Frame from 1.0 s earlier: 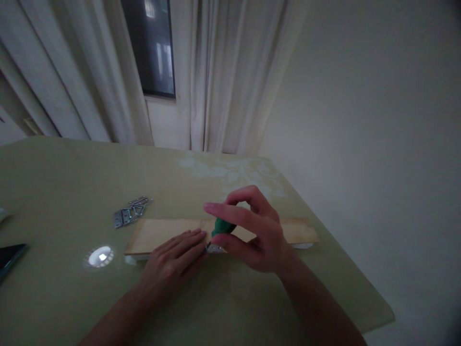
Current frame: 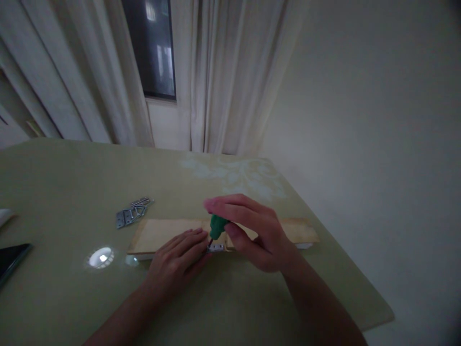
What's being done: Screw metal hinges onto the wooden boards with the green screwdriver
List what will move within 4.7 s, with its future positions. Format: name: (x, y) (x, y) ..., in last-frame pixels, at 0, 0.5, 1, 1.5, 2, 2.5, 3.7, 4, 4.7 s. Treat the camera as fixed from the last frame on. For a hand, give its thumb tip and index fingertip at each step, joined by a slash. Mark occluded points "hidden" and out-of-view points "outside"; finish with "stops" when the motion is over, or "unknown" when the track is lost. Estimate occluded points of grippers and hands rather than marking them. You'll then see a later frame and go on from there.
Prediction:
right hand: (224, 230)/(203, 208) (225, 230)/(204, 211) (211, 236)/(207, 211) (216, 234)/(203, 216) (216, 232)/(201, 209) (213, 237)/(209, 212) (207, 249)/(200, 219) (207, 248)/(204, 220) (216, 243)/(195, 215)

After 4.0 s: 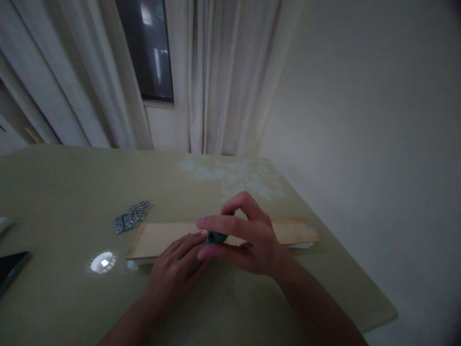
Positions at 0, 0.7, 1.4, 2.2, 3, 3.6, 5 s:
green-handled screwdriver: (215, 236) (213, 238) (221, 227) (225, 232) (229, 234) (228, 237) (239, 216)
right hand: (204, 253)/(200, 224) (213, 248)/(190, 220) (225, 218)/(212, 208) (228, 235)/(212, 215) (236, 237)/(214, 217) (237, 238)/(215, 222) (238, 214)/(229, 187)

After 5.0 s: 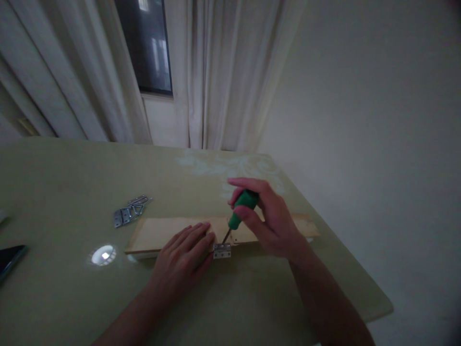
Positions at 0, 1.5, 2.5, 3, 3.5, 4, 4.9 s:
green-handled screwdriver: (240, 211) (289, 269) (224, 223) (231, 223) (232, 229) (231, 228) (219, 235)
right hand: (239, 209)/(230, 182) (308, 270)/(295, 254) (232, 219)/(214, 209) (229, 231)/(234, 219) (235, 231)/(244, 216) (236, 234)/(230, 220) (211, 239)/(223, 226)

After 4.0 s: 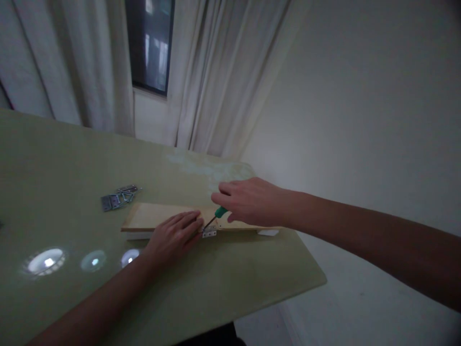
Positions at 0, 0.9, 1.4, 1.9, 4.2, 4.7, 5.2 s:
green-handled screwdriver: (221, 211) (212, 215) (219, 224) (229, 238) (250, 180) stops
left hand: (199, 230)/(204, 222) (199, 227)/(204, 219) (196, 232)/(201, 221) (182, 228)/(194, 209) unknown
right hand: (224, 216)/(221, 205) (205, 217)/(215, 209) unknown

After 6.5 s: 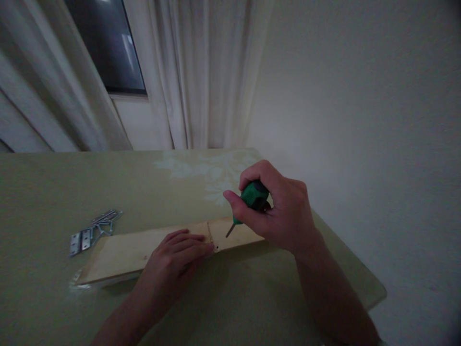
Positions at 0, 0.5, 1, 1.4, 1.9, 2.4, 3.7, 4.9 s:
green-handled screwdriver: (249, 202) (237, 205) (231, 212) (219, 218) (221, 222) (216, 221) (207, 226) (206, 226)
small metal screw: (210, 246) (209, 248) (207, 252) (206, 252) (205, 252) (203, 251) (194, 256) (190, 256)
left hand: (203, 251)/(216, 249) (208, 249)/(211, 249) (210, 249)/(214, 248) (211, 246)/(214, 249) (210, 247)/(212, 252) (207, 254)/(216, 241) (202, 256)/(210, 248) (202, 257)/(212, 246)
right hand: (225, 194)/(244, 194) (217, 197)/(230, 198) (207, 211)/(222, 210) (207, 229)/(200, 210) (209, 233)/(198, 211) (229, 216)/(190, 199) (206, 243)/(185, 207) (210, 239)/(182, 209)

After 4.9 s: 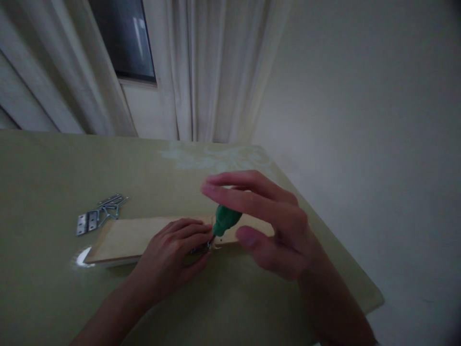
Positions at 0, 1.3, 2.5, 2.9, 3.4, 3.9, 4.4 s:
green-handled screwdriver: (225, 218) (225, 212) (230, 228) (228, 225) (223, 220) (228, 213) (223, 206)
left hand: (206, 248)/(216, 239) (204, 247)/(213, 242) (202, 248)/(212, 244) (200, 249)/(211, 245) (204, 242)/(214, 234) (216, 233)/(217, 243) (212, 232)/(217, 235)
right hand: (228, 231)/(203, 199) (217, 230)/(209, 211) (231, 284)/(223, 211) (237, 272)/(226, 210) (205, 253)/(215, 211) (211, 220)/(193, 197) (216, 208)/(195, 188)

